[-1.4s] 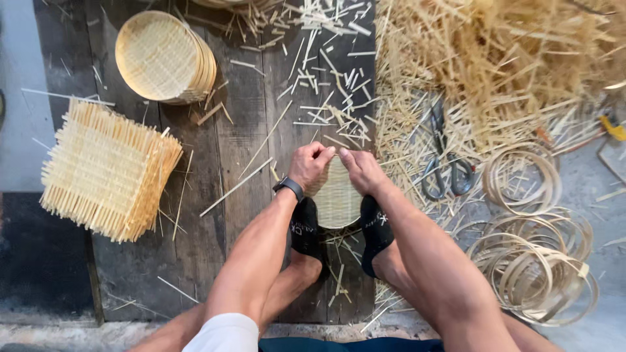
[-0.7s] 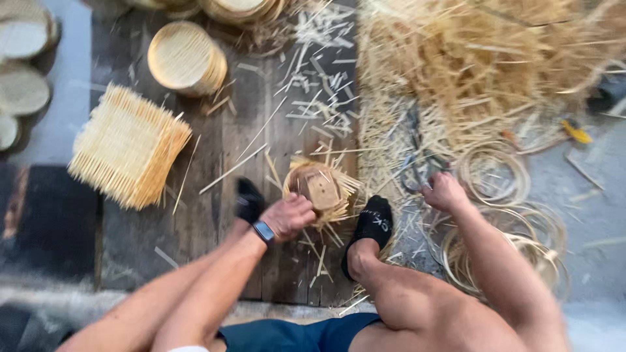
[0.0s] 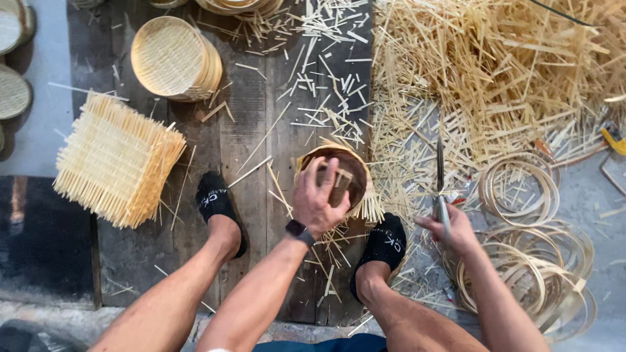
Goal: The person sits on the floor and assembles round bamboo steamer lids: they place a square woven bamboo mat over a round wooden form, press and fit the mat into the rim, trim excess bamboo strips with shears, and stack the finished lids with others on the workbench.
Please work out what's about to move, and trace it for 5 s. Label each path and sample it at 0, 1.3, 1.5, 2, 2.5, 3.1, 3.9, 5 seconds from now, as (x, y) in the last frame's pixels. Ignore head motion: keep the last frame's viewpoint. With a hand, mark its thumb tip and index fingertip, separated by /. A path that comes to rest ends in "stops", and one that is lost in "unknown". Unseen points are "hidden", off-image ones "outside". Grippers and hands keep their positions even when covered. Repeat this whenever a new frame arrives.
large metal shears: (441, 194) (388, 188) (392, 186) (392, 180) (386, 178) (390, 176) (385, 175) (381, 180)
left hand: (342, 194)/(334, 159) (347, 199)/(335, 161) (345, 201)/(336, 163) (355, 197)/(323, 163) (347, 206)/(344, 169) (337, 210)/(338, 170) (324, 208)/(339, 173) (330, 213)/(347, 176)
right hand: (421, 217)/(430, 216) (389, 204)/(414, 189) (397, 198)/(417, 191) (399, 191)/(415, 179) (390, 189)/(411, 173) (404, 185)/(416, 180) (402, 184)/(410, 176) (388, 191)/(406, 172)

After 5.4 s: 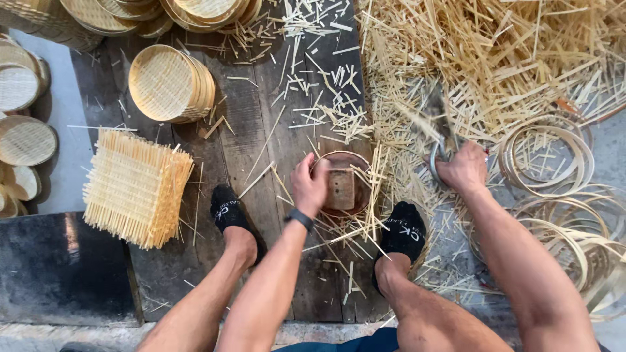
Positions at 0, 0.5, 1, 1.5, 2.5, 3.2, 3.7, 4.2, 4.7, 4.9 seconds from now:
round woven bamboo lid: (342, 183) (349, 185) (356, 189) (353, 186) (343, 177) (317, 167) (186, 73) (163, 70) (156, 66) (156, 66)
round dark wooden form with handle: (341, 184) (348, 188) (354, 191) (353, 187) (358, 185) (404, 187) (401, 191) (408, 192) (348, 161) (345, 161)
left hand: (326, 161)/(311, 151) (343, 156)/(340, 153) (355, 157)/(349, 153) (326, 184)/(325, 179) (336, 183)/(331, 167) (337, 189)/(322, 170) (209, 118)/(212, 106) (191, 102)/(191, 97) (324, 159)/(320, 148) (268, 159)/(255, 144)
right hand: (431, 161)/(461, 150) (401, 148)/(401, 151) (381, 177)/(384, 179) (382, 190)/(379, 190) (371, 185)/(381, 165) (425, 190)/(415, 171) (421, 194)/(415, 175) (432, 193)/(420, 175) (380, 149)/(367, 150) (373, 168)/(370, 171)

